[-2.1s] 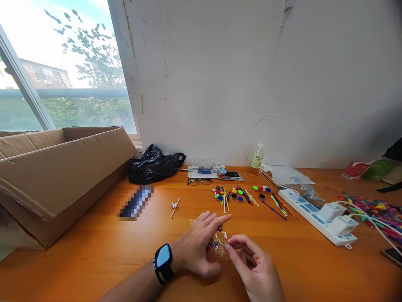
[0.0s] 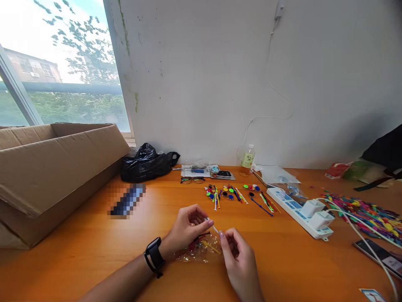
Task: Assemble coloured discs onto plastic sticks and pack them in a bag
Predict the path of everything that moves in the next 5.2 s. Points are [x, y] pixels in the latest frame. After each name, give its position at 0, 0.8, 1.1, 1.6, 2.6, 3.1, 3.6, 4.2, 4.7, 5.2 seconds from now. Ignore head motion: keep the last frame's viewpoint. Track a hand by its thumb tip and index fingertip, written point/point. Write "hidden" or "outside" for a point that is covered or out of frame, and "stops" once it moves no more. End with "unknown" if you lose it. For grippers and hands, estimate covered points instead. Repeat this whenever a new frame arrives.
yellow stick with yellow disc: [210, 247] [210, 247] [210, 247] [210, 247] [200, 214] [196, 204] [198, 205] [200, 206] [204, 215] [199, 226]
white stick with white disc: [211, 225] [223, 220] [232, 230] [217, 244] [195, 222] [195, 210] [203, 213] [199, 213] [208, 217] [205, 219]
clear plastic bag of assembled sticks: [200, 248] [203, 233] [204, 229] [208, 237] [196, 222] [193, 211] [207, 223] [198, 217] [210, 222] [208, 230]
left hand: [215, 221]/[208, 224] [204, 254]/[213, 209] [204, 246]/[212, 206] [207, 254]/[220, 215] [190, 203]/[196, 201] [185, 193]/[186, 200] [188, 195]/[195, 194] [200, 200]/[202, 205] [205, 205]/[203, 208] [202, 206]/[201, 207]
right hand: [219, 235]/[220, 248] [236, 232]/[236, 231] [250, 236]/[249, 232] [233, 239]/[233, 236] [206, 236]/[213, 215] [203, 206]/[199, 204] [212, 202]/[212, 208] [209, 214]/[208, 208] [212, 204]/[213, 199] [212, 205]/[211, 201]

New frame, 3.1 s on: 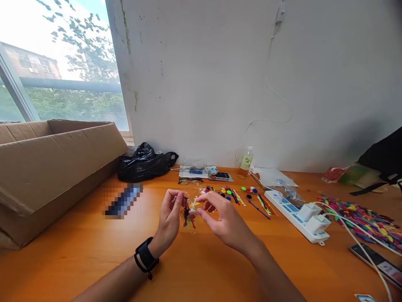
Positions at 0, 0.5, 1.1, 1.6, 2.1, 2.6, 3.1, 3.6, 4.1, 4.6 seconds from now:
yellow stick with yellow disc: [193, 206] [195, 207] [197, 208] [202, 217] [196, 229] [197, 224] stops
white stick with white disc: [192, 211] [201, 216] [196, 215] [205, 220] [202, 221] [202, 222] [201, 220] [202, 218] [201, 221] [201, 223]
clear plastic bag of assembled sticks: [190, 213] [204, 226] [194, 220] [207, 225] [205, 232] [203, 230] [202, 227] [204, 227] [202, 231] [201, 233]
left hand: [183, 194]/[183, 201] [185, 196]/[193, 196] [198, 201]/[199, 207] [203, 207]/[200, 210] [200, 207]/[199, 208] [198, 208]/[197, 208] [196, 206]/[196, 208] [193, 210]/[191, 211] [191, 207]/[194, 211] [200, 211]/[194, 208]
right hand: [201, 208]/[197, 205] [210, 204]/[209, 210] [206, 216]/[206, 210] [209, 205]/[211, 201] [210, 206]/[209, 203] [212, 205]/[210, 202] [215, 203]/[212, 201] [215, 208]/[214, 207] [212, 210]/[211, 210] [207, 211]/[206, 207]

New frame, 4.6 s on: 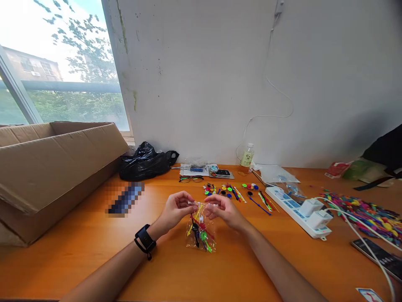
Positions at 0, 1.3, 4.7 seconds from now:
yellow stick with yellow disc: [195, 219] [195, 229] hidden
white stick with white disc: [201, 219] [201, 230] hidden
clear plastic bag of assembled sticks: [201, 229] [203, 243] [170, 187]
left hand: [200, 207]/[194, 205] [204, 214]/[191, 224] [180, 203]/[186, 207]
right hand: [207, 207]/[206, 204] [202, 211]/[205, 217] [201, 175]/[199, 171]

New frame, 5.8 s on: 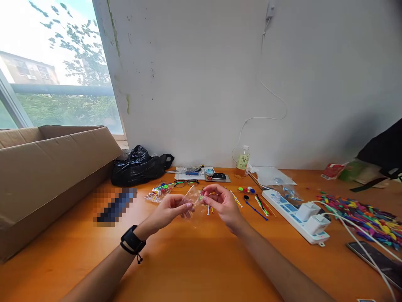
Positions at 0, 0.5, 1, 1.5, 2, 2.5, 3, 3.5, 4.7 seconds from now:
empty clear plastic bag: [194, 198] [189, 221] [192, 225] [193, 219] [200, 234] [199, 240] [196, 234] [198, 242] [202, 230]
right hand: [204, 196]/[205, 192] [196, 216]/[192, 209] [197, 213]/[196, 210] [205, 224]/[205, 216] [197, 225]/[190, 210] [202, 234]/[199, 227] [201, 230]/[199, 223] [199, 215]/[200, 222] [200, 209]/[205, 197]

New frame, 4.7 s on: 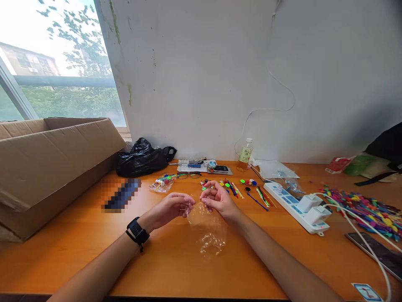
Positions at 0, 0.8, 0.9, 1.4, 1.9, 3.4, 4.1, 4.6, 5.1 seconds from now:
empty clear plastic bag: [205, 218] [191, 204] [190, 202] [186, 193] [191, 192] [192, 194] [192, 194] [193, 193] [189, 191]
left hand: [191, 200]/[193, 205] [185, 199]/[184, 207] [184, 200]/[182, 210] [188, 208]/[180, 221] [188, 205]/[180, 215] [192, 201]/[191, 204] [186, 197]/[187, 199] [180, 189]/[178, 191] [178, 180]/[173, 186]
right hand: [202, 199]/[207, 188] [203, 216]/[197, 212] [199, 223]/[195, 207] [194, 209]/[193, 203] [198, 206]/[188, 203] [203, 205]/[198, 210] [207, 202]/[196, 198] [211, 191]/[210, 193] [213, 185]/[212, 185]

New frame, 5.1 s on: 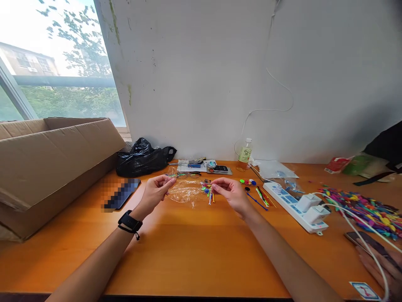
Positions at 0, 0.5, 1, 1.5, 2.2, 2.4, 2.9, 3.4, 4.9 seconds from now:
empty clear plastic bag: [188, 191] [155, 167] [161, 176] stops
bunch of coloured sticks and discs: [208, 190] [208, 190] [208, 190] [208, 191] [208, 214] [213, 222] [216, 226] [216, 231] [216, 236]
left hand: [177, 179]/[173, 186] [153, 167]/[152, 168] [160, 188]/[170, 182] [182, 202]/[189, 199] [189, 205]/[193, 205] [193, 208]/[198, 208] [206, 229]/[209, 209] [206, 224]/[204, 223] [182, 207]/[184, 211]
right hand: [212, 185]/[212, 185] [217, 182]/[216, 185] [205, 196]/[207, 187] [199, 180]/[200, 182] [201, 214]/[198, 209] [201, 220]/[196, 214] [210, 202]/[208, 204] [208, 214]/[204, 214] [197, 204]/[190, 204]

